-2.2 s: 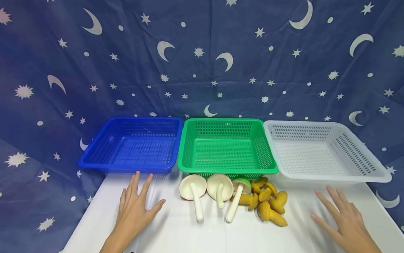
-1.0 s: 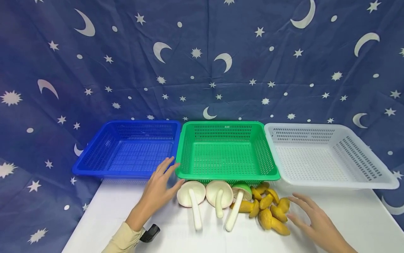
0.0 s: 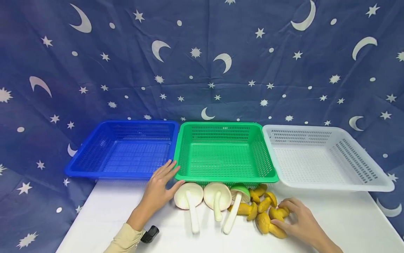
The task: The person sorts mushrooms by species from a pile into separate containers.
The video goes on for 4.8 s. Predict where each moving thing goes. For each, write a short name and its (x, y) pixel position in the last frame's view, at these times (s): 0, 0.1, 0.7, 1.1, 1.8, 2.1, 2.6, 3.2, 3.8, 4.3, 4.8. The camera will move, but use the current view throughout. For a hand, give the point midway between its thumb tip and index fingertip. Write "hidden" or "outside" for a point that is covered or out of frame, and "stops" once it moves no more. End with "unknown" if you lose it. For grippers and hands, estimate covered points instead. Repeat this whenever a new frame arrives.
small yellow-brown mushroom: (279, 213) (279, 213) (286, 210) (293, 205) (300, 187) (301, 179) (300, 171) (296, 169) (289, 171) (288, 174) (292, 177)
right hand: (273, 216) (273, 216) (280, 211) (287, 207) (296, 190) (297, 182) (295, 174) (290, 171) (285, 172) (285, 176) (285, 172)

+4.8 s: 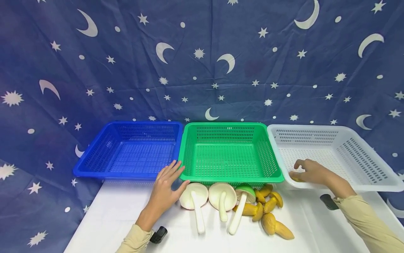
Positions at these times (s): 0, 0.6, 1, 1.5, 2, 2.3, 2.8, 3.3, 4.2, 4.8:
large yellow-brown mushroom: (276, 226) (276, 226) (276, 226) (276, 226) (276, 226) (276, 226) (276, 226) (275, 223) (278, 216) (296, 195)
right hand: (290, 172) (294, 172) (293, 180) (289, 188) (280, 204) (274, 212) (269, 222) (267, 223) (272, 217) (289, 196)

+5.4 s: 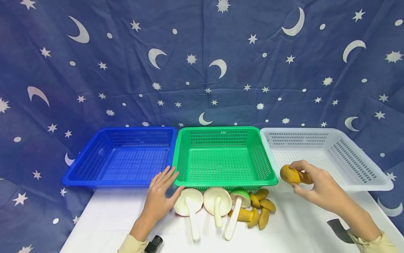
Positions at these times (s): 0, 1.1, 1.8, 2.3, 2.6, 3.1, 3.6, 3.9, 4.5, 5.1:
large yellow-brown mushroom: (295, 176) (291, 161) (286, 163) (284, 167) stops
right hand: (291, 178) (288, 162) (282, 164) (279, 167) (278, 167) (280, 165) (285, 166) (284, 169) (281, 182) (273, 196)

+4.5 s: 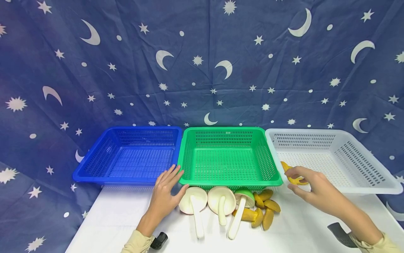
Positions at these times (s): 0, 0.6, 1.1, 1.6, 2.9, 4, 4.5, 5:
yellow-brown mushroom with flat cap: (270, 213) (270, 213) (270, 213) (270, 213) (279, 216) (301, 190) (315, 179) (324, 173)
right hand: (285, 182) (278, 196) (270, 206) (264, 210) (276, 208) (299, 185) (314, 174) (326, 168)

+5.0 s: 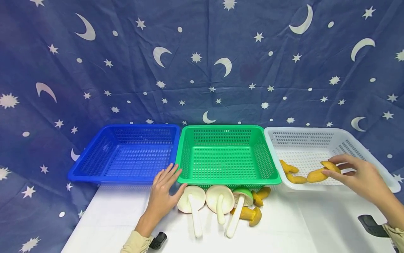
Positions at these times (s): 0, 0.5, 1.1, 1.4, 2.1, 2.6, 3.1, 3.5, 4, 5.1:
yellow-brown mushroom with flat cap: (323, 172) (329, 173) (326, 177) (323, 178) (319, 181) stops
right hand: (325, 167) (329, 169) (326, 173) (323, 175) (320, 176) (320, 171) (317, 171) (314, 175) (301, 185) (269, 200)

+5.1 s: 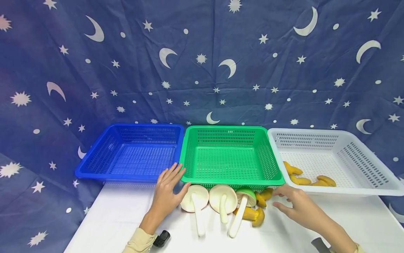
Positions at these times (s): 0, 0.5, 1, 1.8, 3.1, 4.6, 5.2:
yellow-brown mushroom with round cap: (264, 197) (264, 197) (267, 201) (270, 203) (290, 185) (314, 168) (312, 168)
right hand: (272, 201) (266, 197) (267, 199) (269, 203) (289, 187) (313, 170) (310, 170)

